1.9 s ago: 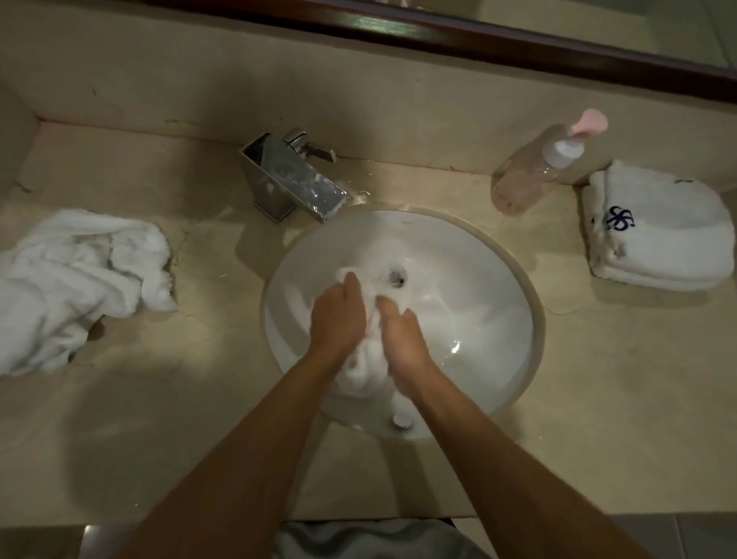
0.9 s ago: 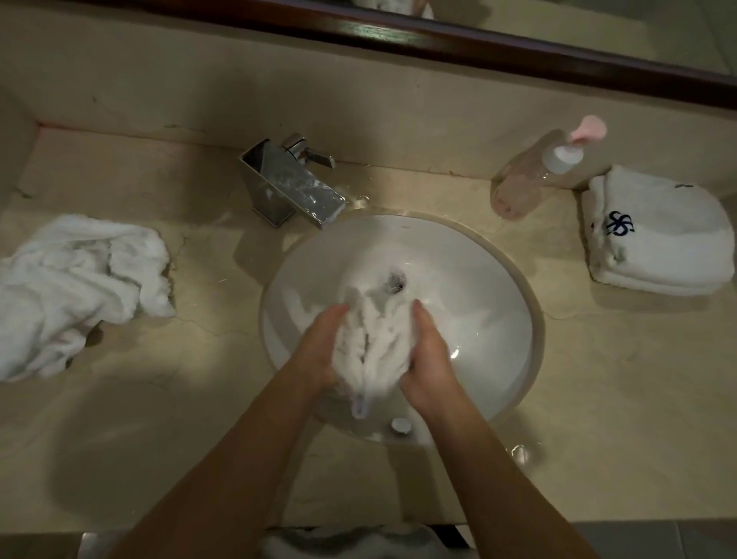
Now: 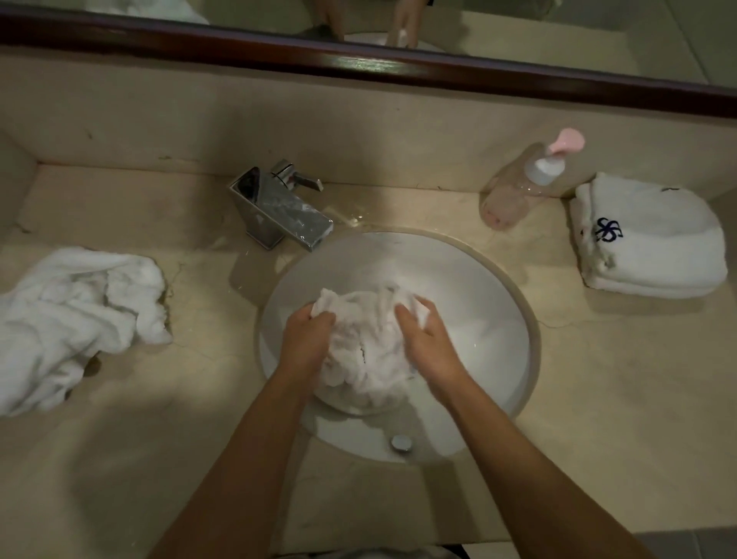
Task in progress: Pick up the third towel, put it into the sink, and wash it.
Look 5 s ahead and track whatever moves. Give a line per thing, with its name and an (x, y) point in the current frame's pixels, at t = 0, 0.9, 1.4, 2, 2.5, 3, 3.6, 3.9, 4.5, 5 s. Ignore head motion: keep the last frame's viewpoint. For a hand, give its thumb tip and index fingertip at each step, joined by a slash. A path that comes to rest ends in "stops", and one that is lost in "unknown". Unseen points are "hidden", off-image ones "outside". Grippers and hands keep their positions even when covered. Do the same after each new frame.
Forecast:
white towel with red emblem: (365, 348) (391, 386) (404, 369) (385, 380) (388, 377) (384, 381) (375, 373) (373, 378) (376, 388) (365, 395)
left hand: (334, 314)/(347, 311) (346, 437)/(339, 425) (332, 348)/(346, 356) (337, 358)/(340, 363) (379, 317)/(386, 338) (359, 319)/(377, 341) (366, 313)/(389, 332) (336, 362)/(339, 362) (371, 317)/(386, 345) (351, 313)/(366, 335)
right hand: (392, 306)/(397, 300) (451, 399)/(465, 380) (480, 349)/(458, 337) (451, 357)/(429, 351) (390, 315)/(384, 326) (387, 295)/(385, 309) (388, 300)/(383, 309) (421, 354)/(392, 360) (382, 313)/(381, 340) (374, 303)/(369, 325)

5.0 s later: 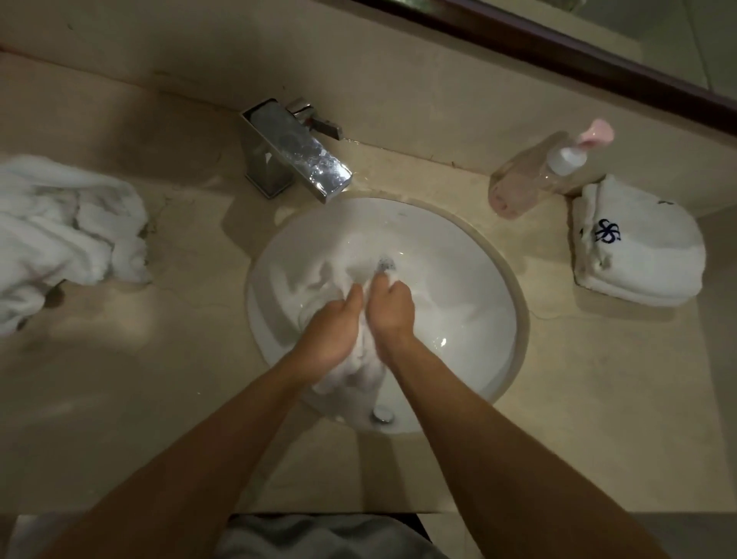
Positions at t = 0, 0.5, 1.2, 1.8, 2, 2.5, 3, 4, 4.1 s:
white towel with red emblem: (355, 363) (341, 357) (363, 362) (357, 344) (365, 350) (365, 335) (352, 365) (337, 355) (357, 354)
left hand: (353, 277)/(362, 303) (352, 269)/(357, 300) (340, 286)/(359, 322) (352, 268)/(364, 293) (366, 272)/(382, 296) (341, 310)/(343, 328) (334, 288)/(341, 296) (332, 268)/(341, 292) (349, 281)/(359, 314)
right hand: (377, 270)/(365, 293) (367, 280)/(360, 302) (380, 314)/(368, 322) (372, 272)/(356, 283) (380, 270)/(364, 284) (388, 306)/(386, 303) (350, 349)/(345, 356) (351, 281)/(340, 291) (372, 278)/(361, 289)

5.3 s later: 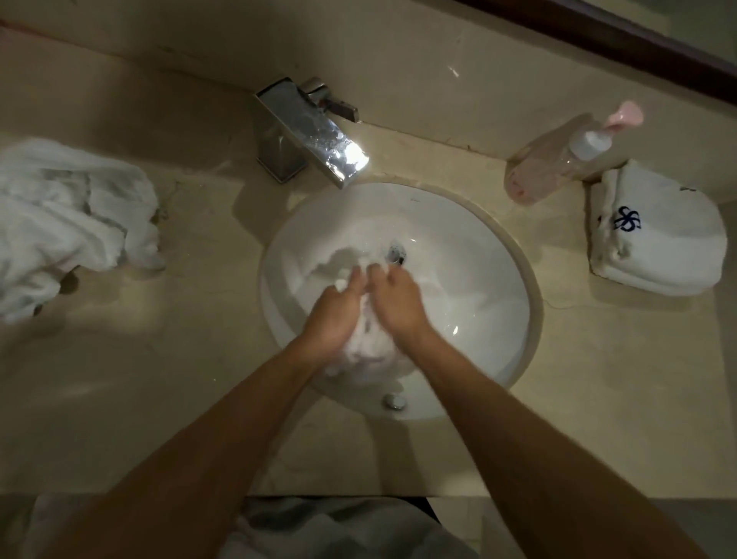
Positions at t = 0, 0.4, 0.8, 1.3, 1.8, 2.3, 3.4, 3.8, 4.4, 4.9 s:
white towel with red emblem: (368, 343) (386, 315) (380, 330) (376, 330) (370, 325) (375, 333) (364, 327) (368, 324) (366, 311) (354, 314)
left hand: (364, 264)/(374, 294) (369, 298)/(370, 315) (364, 284)/(385, 297) (373, 263)/(384, 294) (318, 289)/(328, 295) (374, 267)/(388, 279) (349, 272)/(358, 288) (364, 219)/(384, 245) (370, 240)/(365, 253) (337, 280)/(338, 260)
right hand: (374, 262)/(365, 282) (435, 283)/(411, 286) (417, 281)/(393, 296) (382, 252)/(370, 280) (435, 306)/(421, 305) (386, 252)/(361, 278) (393, 276)/(397, 272) (384, 244)/(371, 252) (367, 239)/(378, 237) (369, 273)/(363, 264)

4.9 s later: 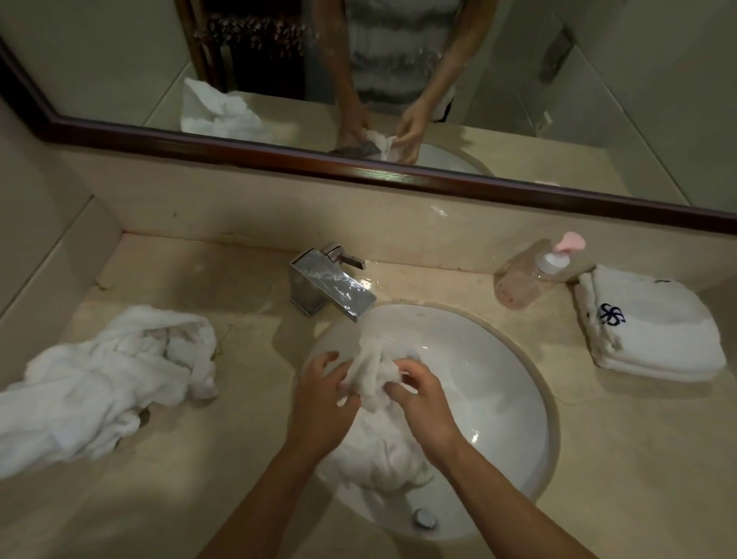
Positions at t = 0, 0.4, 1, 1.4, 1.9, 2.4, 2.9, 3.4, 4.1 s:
white towel with red emblem: (375, 426) (357, 419) (377, 427) (377, 415) (372, 405) (382, 386) (373, 392) (376, 397) (368, 417)
left hand: (358, 396)/(359, 376) (347, 394)/(349, 407) (348, 365)/(357, 369) (346, 346)/(348, 346) (338, 335)/(350, 342) (352, 385)/(362, 388) (349, 346)/(355, 346) (346, 346)/(347, 349) (344, 341)/(360, 342)
right hand: (385, 386)/(379, 380) (360, 444)/(363, 448) (387, 312)/(386, 312) (352, 254)/(357, 258) (397, 347)/(388, 373) (402, 322)/(399, 315) (384, 331)/(385, 332) (399, 336)/(400, 340) (345, 338)/(348, 339)

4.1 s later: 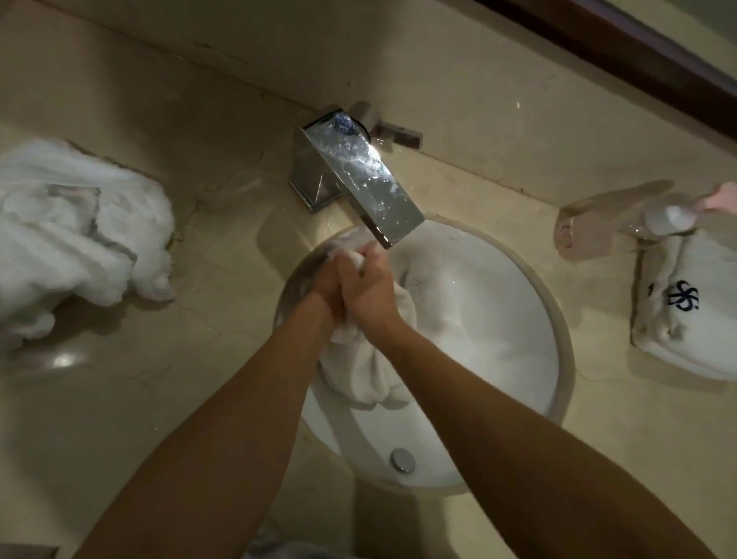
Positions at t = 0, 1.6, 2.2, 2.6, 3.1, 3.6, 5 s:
white towel with red emblem: (364, 352) (376, 343) (378, 311) (367, 315) (363, 320) (359, 324) (372, 321)
left hand: (352, 253)/(369, 257) (372, 266)/(374, 285) (360, 274)/(372, 267) (347, 252)/(353, 268) unknown
right hand: (355, 252)/(358, 255) (395, 248)/(383, 264) (408, 283)/(398, 269) (375, 280)/(369, 290) unknown

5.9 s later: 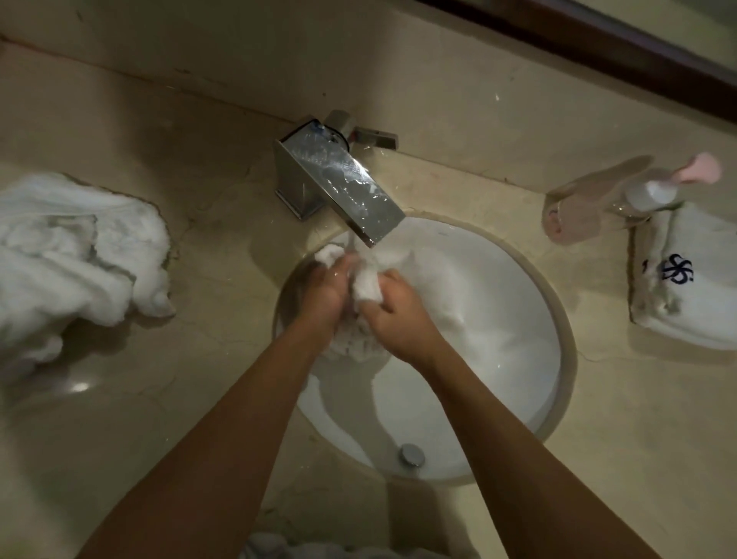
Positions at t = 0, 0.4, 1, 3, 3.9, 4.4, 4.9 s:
white towel with red emblem: (355, 309) (356, 315) (359, 322) (345, 332) (385, 330) (359, 314) (358, 330)

